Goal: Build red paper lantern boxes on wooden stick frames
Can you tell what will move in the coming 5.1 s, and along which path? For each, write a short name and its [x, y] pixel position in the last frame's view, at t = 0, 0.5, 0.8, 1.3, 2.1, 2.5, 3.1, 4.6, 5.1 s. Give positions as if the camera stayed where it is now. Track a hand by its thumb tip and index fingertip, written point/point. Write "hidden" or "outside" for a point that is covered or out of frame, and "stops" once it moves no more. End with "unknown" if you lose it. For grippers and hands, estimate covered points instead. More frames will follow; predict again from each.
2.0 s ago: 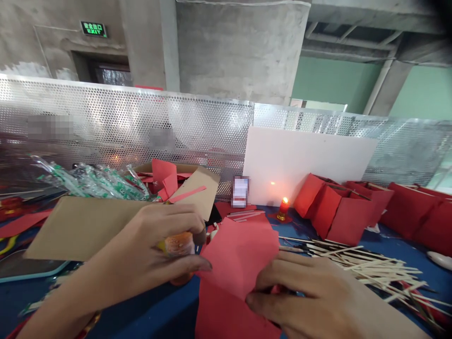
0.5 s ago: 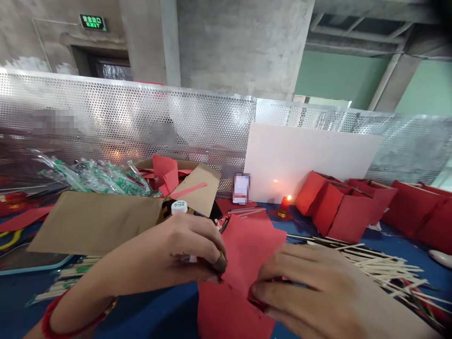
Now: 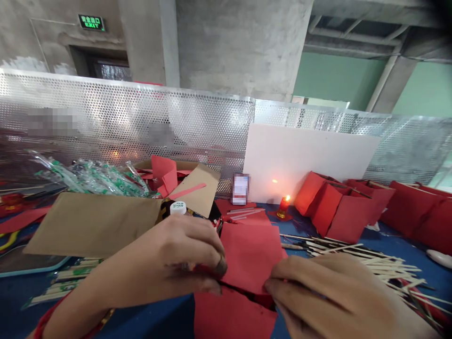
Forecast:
red paper sheet: [249, 256] [244, 236] [237, 254] [236, 258] [237, 257] [237, 257] [242, 261] [252, 307] [266, 325]
left hand: [221, 291]/[224, 273] [215, 307]/[229, 194] [210, 308]/[230, 196] [196, 338]/[225, 200] [205, 308]/[229, 211] [203, 308]/[231, 227] [213, 301]/[238, 213] [222, 256]/[233, 264] [246, 315]/[248, 303]
right hand: [283, 282]/[271, 298] [284, 260]/[268, 273] [281, 280]/[264, 293] [271, 287]/[251, 290] [268, 305]/[244, 310] [265, 300]/[248, 297] [266, 320]/[250, 327] [258, 268]/[252, 252] [263, 287]/[264, 281]

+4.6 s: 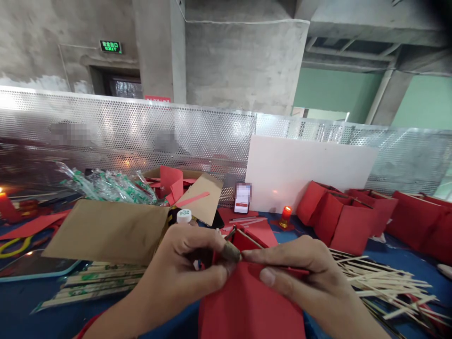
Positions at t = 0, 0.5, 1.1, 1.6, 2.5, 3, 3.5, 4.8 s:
red paper sheet: [253, 303] [265, 320] [261, 308] [268, 314] [282, 324] [274, 329] outside [291, 287]
left hand: [226, 259]/[236, 266] [247, 312]/[249, 299] [241, 260]/[243, 260] [242, 261]/[257, 262] [231, 271]/[214, 278] [220, 267]/[199, 292] [242, 308]/[237, 287] [192, 261]/[229, 261]
right hand: [259, 270]/[253, 253] [263, 287]/[263, 281] [256, 266]/[253, 267] [257, 269]/[255, 267] [280, 268]/[288, 285] [277, 290]/[351, 297] [256, 304]/[275, 335] unknown

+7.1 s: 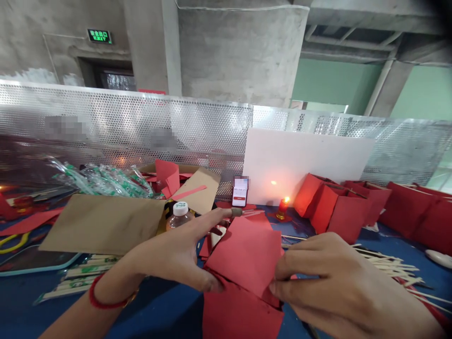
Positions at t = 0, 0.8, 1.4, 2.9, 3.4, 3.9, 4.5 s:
left hand: [219, 295]/[237, 212] [220, 302]/[240, 219] [221, 303]/[242, 231] [226, 274]/[228, 283] unknown
right hand: [283, 293]/[277, 304] [275, 293]/[267, 300] [287, 286]/[280, 309] [290, 281]/[284, 309] [292, 281]/[286, 312] [281, 253]/[267, 270] [285, 238]/[263, 245]

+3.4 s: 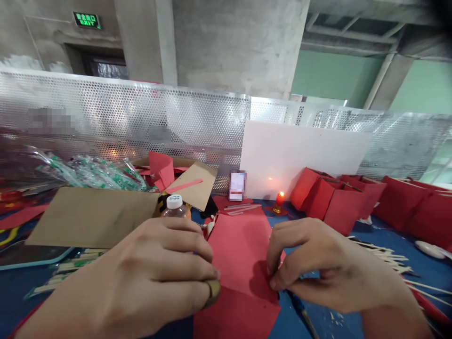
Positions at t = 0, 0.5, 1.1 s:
right hand: [286, 273]/[279, 303] [276, 245]/[261, 261] [280, 230]/[257, 237]

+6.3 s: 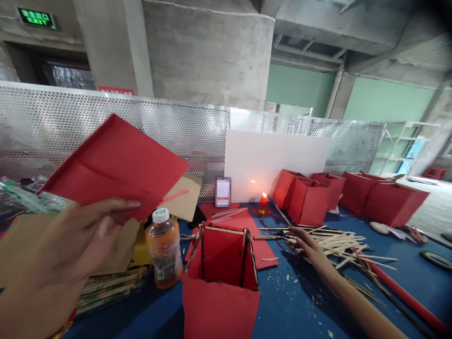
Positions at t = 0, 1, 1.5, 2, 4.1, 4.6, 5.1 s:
red paper sheet: hidden [163, 202] [168, 206] hidden [188, 223] [184, 208] [185, 212]
long stick tool with blue wrapping: [291, 238] [291, 238] [289, 238] [290, 239] hidden hidden [294, 185]

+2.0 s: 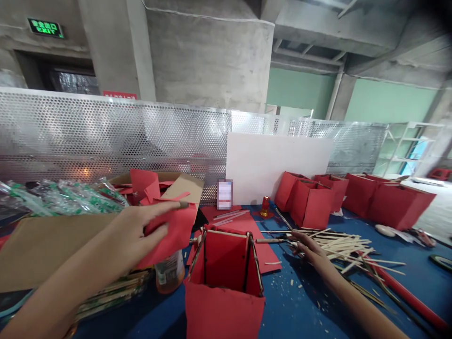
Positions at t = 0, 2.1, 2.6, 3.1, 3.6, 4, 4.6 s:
red paper sheet: hidden [190, 226] [187, 210] [188, 214] [233, 309] outside outside
long stick tool with blue wrapping: [294, 242] hidden hidden [298, 187] [301, 287] [318, 276] [318, 276]

